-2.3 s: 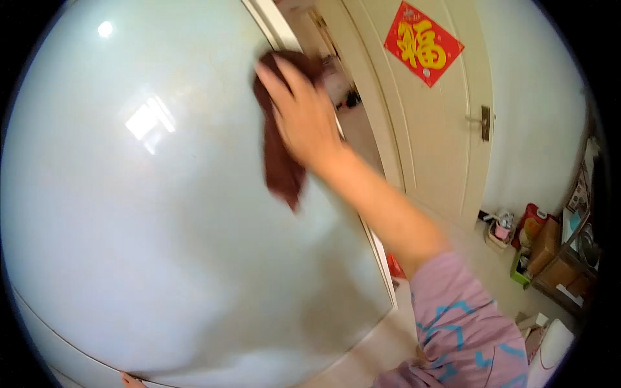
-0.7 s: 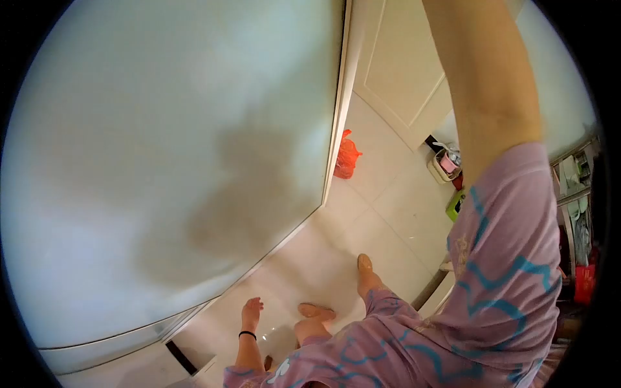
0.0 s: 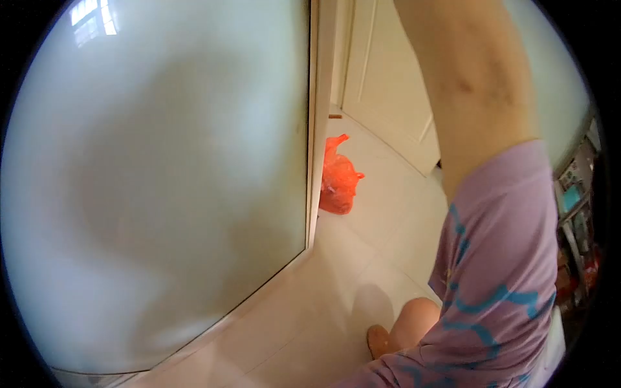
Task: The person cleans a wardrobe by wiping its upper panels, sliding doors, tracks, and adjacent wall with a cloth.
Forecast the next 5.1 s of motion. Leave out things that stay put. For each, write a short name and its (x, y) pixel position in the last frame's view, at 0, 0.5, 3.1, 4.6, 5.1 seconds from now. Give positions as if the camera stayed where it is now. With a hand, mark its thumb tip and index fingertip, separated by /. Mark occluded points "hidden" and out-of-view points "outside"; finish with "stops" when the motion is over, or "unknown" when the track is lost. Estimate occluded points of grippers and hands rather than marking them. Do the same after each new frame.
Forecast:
dark brown cloth: hidden (253, 95) (305, 178) (291, 165) (305, 238)

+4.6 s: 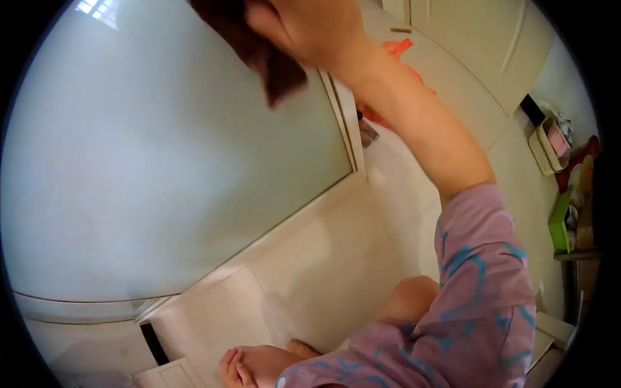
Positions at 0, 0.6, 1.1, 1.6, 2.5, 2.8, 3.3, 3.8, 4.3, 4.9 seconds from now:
dark brown cloth: (257, 47) (344, 165) (317, 174) (290, 182) (263, 206) (253, 216) (151, 197) (234, 221) (274, 230) hidden
left hand: (240, 364)/(240, 355) (238, 383)/(238, 372) unknown
right hand: (270, 45)/(251, 23) (343, 174)/(328, 173) unknown

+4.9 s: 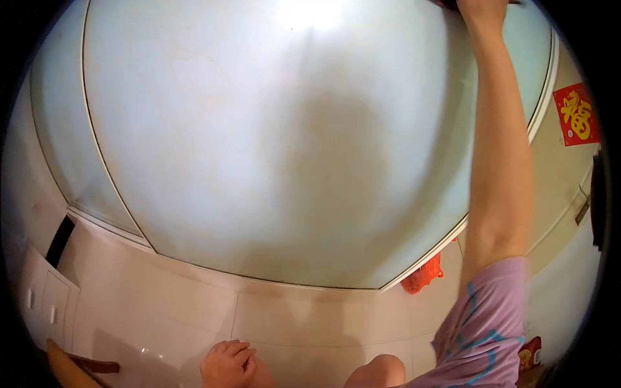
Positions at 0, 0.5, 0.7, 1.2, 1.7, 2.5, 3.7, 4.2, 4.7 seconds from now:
dark brown cloth: (451, 4) (272, 269) (273, 275) outside (256, 272) hidden (180, 277) outside (188, 235)
left hand: (250, 360)/(251, 353) (239, 376)/(238, 367) (240, 375)/(239, 368) (337, 356)/(338, 351) (290, 371)/(289, 363) (282, 353)/(283, 346) (171, 259)/(186, 246) (217, 270)/(240, 260) (234, 280)/(249, 278)
right hand: outside (278, 282)/(261, 274) (277, 291)/(263, 282) unknown

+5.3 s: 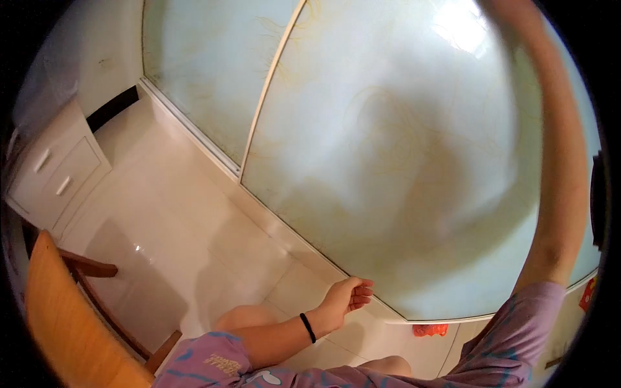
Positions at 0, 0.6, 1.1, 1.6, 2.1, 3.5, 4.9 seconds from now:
dark brown cloth: (300, 189) (281, 176) outside outside (310, 11) (254, 169) (251, 184)
left hand: (361, 281)/(371, 286) (342, 269)/(350, 272) (332, 265)/(339, 264) (340, 269)/(350, 269) (347, 279)/(357, 277) (335, 259)/(344, 255) (357, 271)/(365, 269)

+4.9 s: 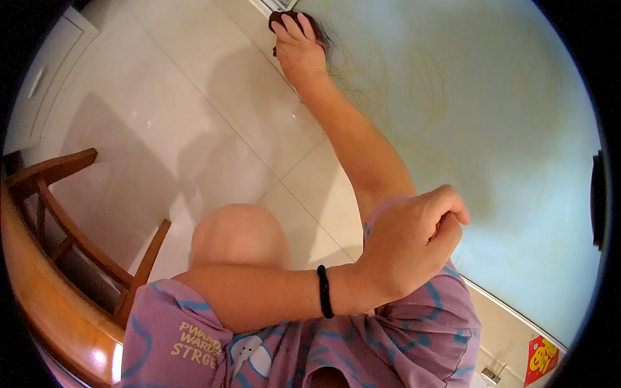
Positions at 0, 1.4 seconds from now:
dark brown cloth: (296, 29) (416, 209)
left hand: (452, 219)/(459, 219) (433, 271)/(438, 275)
right hand: (283, 49)/(283, 37) (409, 224)/(405, 205)

